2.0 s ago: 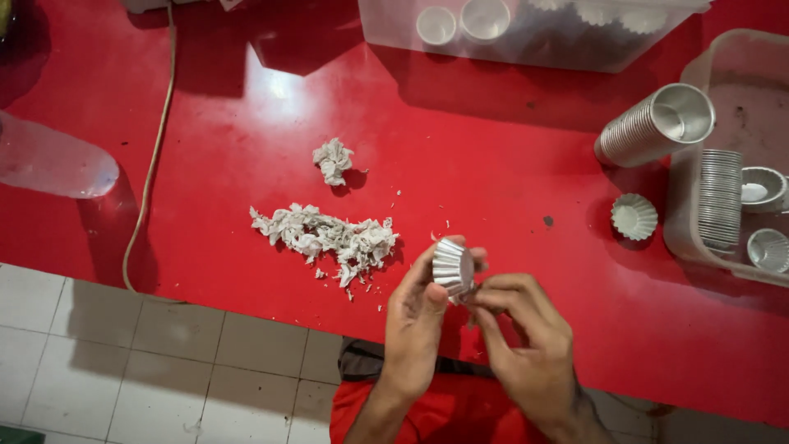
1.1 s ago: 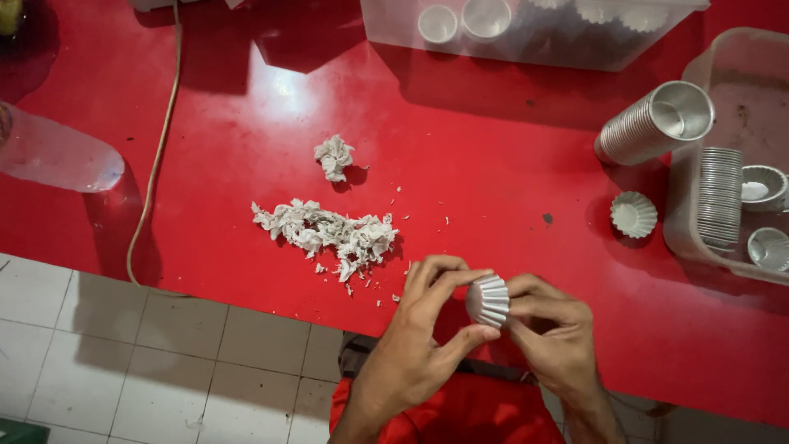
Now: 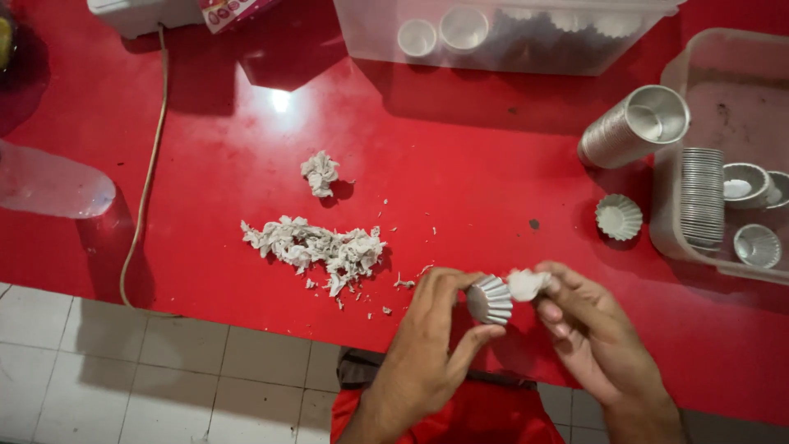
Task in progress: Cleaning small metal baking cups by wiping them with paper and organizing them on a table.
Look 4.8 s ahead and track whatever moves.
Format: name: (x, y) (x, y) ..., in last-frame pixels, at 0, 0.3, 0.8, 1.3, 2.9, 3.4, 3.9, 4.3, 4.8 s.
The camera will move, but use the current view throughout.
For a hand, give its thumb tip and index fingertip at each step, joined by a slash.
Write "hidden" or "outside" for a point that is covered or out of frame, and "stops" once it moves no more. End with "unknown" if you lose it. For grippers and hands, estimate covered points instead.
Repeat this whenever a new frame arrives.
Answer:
fluted metal baking cup: (489, 300) (488, 281) (547, 266) (595, 246) hidden hidden hidden hidden hidden
fluted metal baking cup: (618, 217) (618, 217) (618, 217) (618, 217) (618, 217) (618, 217) (618, 217) (569, 215) (561, 293)
crumpled paper wad: (526, 285) (534, 274) (560, 288) (551, 290) (551, 290) (551, 290) (551, 290) (567, 290) hidden
left hand: (502, 324)/(483, 282) (497, 310)/(477, 261) (550, 286)/(552, 233) (603, 276)/(629, 194) unknown
right hand: (550, 286)/(535, 274) (552, 287)/(548, 268) (560, 303)/(556, 251) (618, 270)/(592, 229) (590, 288)/(579, 276) (595, 286)/(582, 275) (562, 309)/(572, 281) (567, 300)/(568, 278) (558, 293)/(560, 278)

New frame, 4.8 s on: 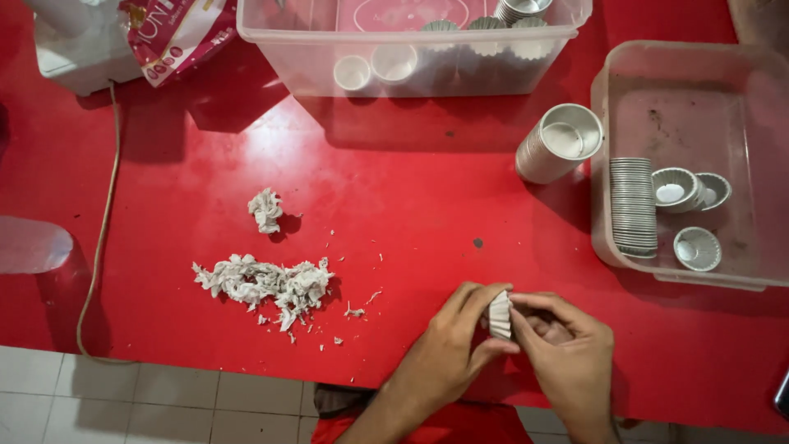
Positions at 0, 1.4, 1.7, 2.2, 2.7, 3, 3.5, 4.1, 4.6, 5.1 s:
fluted metal baking cup: (499, 316) (477, 340) (470, 338) (462, 344) (454, 316) (449, 317) (445, 309) (431, 315) (457, 309) (456, 294)
crumpled paper wad: hidden (474, 325) (475, 349) (458, 323) (469, 308) (462, 332) (477, 306) (496, 276) (492, 287) (477, 307)
left hand: (514, 343)/(505, 289) (472, 338)/(475, 338) (454, 330)/(464, 318) (446, 321)/(463, 344) (454, 322)/(461, 311) (448, 320)/(453, 304) (450, 318)/(457, 300) (423, 324)/(447, 295) (469, 338)/(448, 279) (457, 317)/(454, 271)
right hand: (506, 314)/(506, 298) (488, 355)/(477, 335) (465, 355)/(463, 348) (471, 352)/(459, 336) (472, 340)/(467, 326) (465, 341)/(457, 331) (455, 335)/(449, 332) (498, 292)/(490, 277) (498, 295)/(498, 278) (484, 326)/(477, 310)

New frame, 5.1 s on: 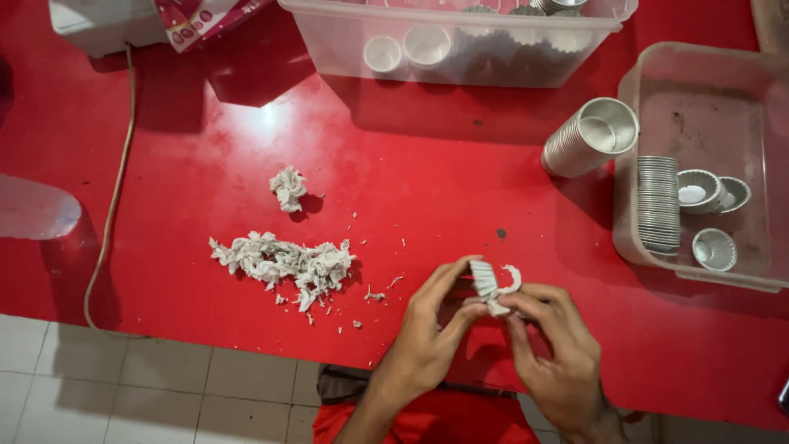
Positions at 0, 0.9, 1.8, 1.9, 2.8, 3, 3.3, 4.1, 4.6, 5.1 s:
fluted metal baking cup: (483, 280) (489, 303) (488, 305) (474, 291) (501, 297) (502, 300) (491, 306) (478, 305) (485, 306) (475, 304)
crumpled paper wad: (503, 294) (522, 289) (511, 305) (511, 332) (539, 298) (538, 301) (532, 313) (492, 315) (500, 284) (497, 283)
left hand: (484, 302)/(479, 258) (479, 324)/(504, 293) (485, 325)/(482, 269) (476, 317)/(472, 261) (511, 327)/(488, 256) (513, 339)/(485, 265) (508, 340)/(489, 272) (488, 334)/(488, 280) (494, 335)/(498, 275) (484, 325)/(482, 265)
right hand: (510, 312)/(504, 296) (520, 302)/(519, 291) (510, 311)/(506, 297) (516, 324)/(513, 311) (541, 309)/(541, 294) (546, 313)/(545, 295) (547, 325)/(553, 313) (507, 335)/(491, 321) (501, 323)/(488, 311) (487, 320)/(476, 313)

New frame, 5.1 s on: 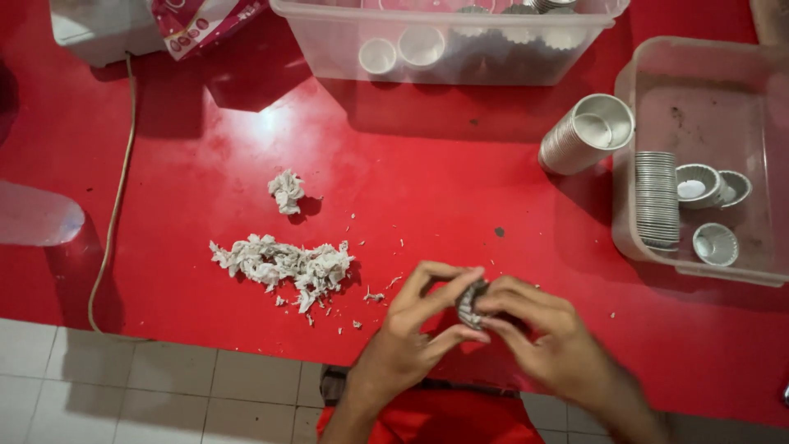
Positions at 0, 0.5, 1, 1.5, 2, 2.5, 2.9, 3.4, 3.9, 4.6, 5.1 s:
fluted metal baking cup: (472, 305) (498, 291) (552, 231) (605, 35) outside (563, 17) (553, 27) (556, 31) (552, 33) (565, 17) (565, 17)
left hand: (481, 326)/(478, 266) (509, 334)/(496, 261) (549, 270)/(552, 188) (596, 78)/outside (576, 2)/outside outside (539, 3)/(546, 4) (541, 8)/outside (543, 6)/(537, 1) outside (608, 151)/(580, 87)
right hand: (485, 320)/(474, 314) (525, 303)/(507, 280) (579, 266)/(576, 220) (647, 60)/(645, 32) outside outside (557, 15)/(565, 5) (567, 8)/(569, 12) (559, 27)/(566, 20) (642, 53)/(646, 11) (581, 184)/(623, 91)

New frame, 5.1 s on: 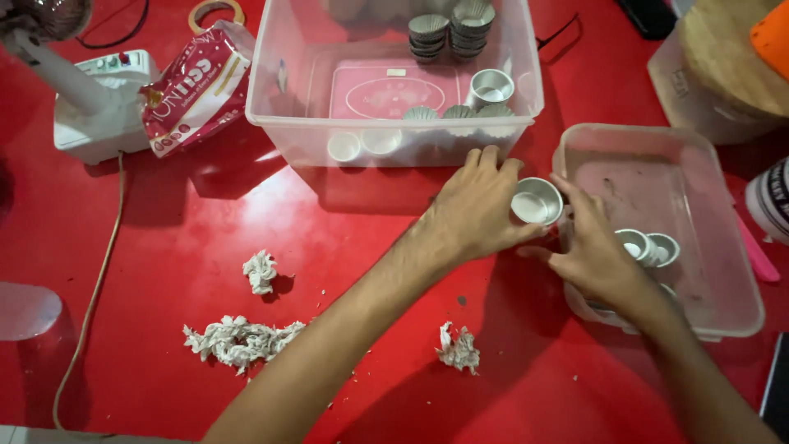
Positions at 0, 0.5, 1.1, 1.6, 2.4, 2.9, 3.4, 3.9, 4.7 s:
stack of smooth metal cups: (535, 202) (536, 207) (461, 221) (435, 256) (466, 314) (470, 316) (469, 314) (504, 300) (494, 316)
left hand: (543, 232)/(514, 177) (541, 239)/(521, 192) (461, 251)/(442, 203) (433, 286)/(418, 231) (441, 314)/(443, 291) (470, 343)/(460, 281) (458, 342)/(460, 286) (411, 313)/(397, 270) (505, 346)/(481, 296)
right hand: (529, 257)/(552, 178) (519, 251)/(538, 192) (505, 246)/(517, 185) (471, 287)/(483, 218) (469, 349)/(459, 275) (479, 355)/(464, 276) (475, 355)/(460, 279) (486, 336)/(503, 261) (503, 332)/(492, 285)

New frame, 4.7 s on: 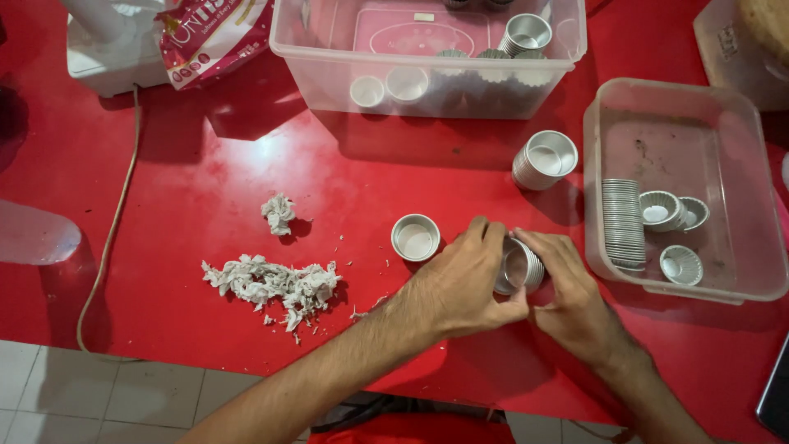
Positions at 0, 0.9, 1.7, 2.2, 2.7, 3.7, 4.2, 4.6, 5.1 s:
crumpled paper wad: (475, 302) (475, 302) (475, 302) (475, 302) (475, 302) (475, 302) (474, 293) (465, 300) (454, 309)
stack of smooth metal cups: (518, 265) (516, 265) (540, 236) stops
smooth metal cup: hidden hidden (465, 241) (482, 263) (480, 264) (412, 308) (420, 305) (439, 328) (434, 342)
smooth metal cup: hidden hidden (479, 241) (498, 264) (505, 267) (487, 226) stops
left hand: (526, 295)/(504, 248) (496, 289)/(491, 244) (463, 264)/(464, 215) (482, 292)/(487, 240) (467, 292)/(475, 243) (410, 324)/(401, 275) (420, 329)/(402, 288) (442, 346)/(440, 297) (408, 324)/(447, 332)
right hand: (522, 285)/(517, 235) (490, 300)/(508, 238) (523, 259)/(559, 213) (485, 301)/(482, 228) (495, 302)/(493, 233) (504, 280)/(507, 223) (485, 313)/(471, 288) (446, 324)/(442, 312) (443, 348)/(442, 340)

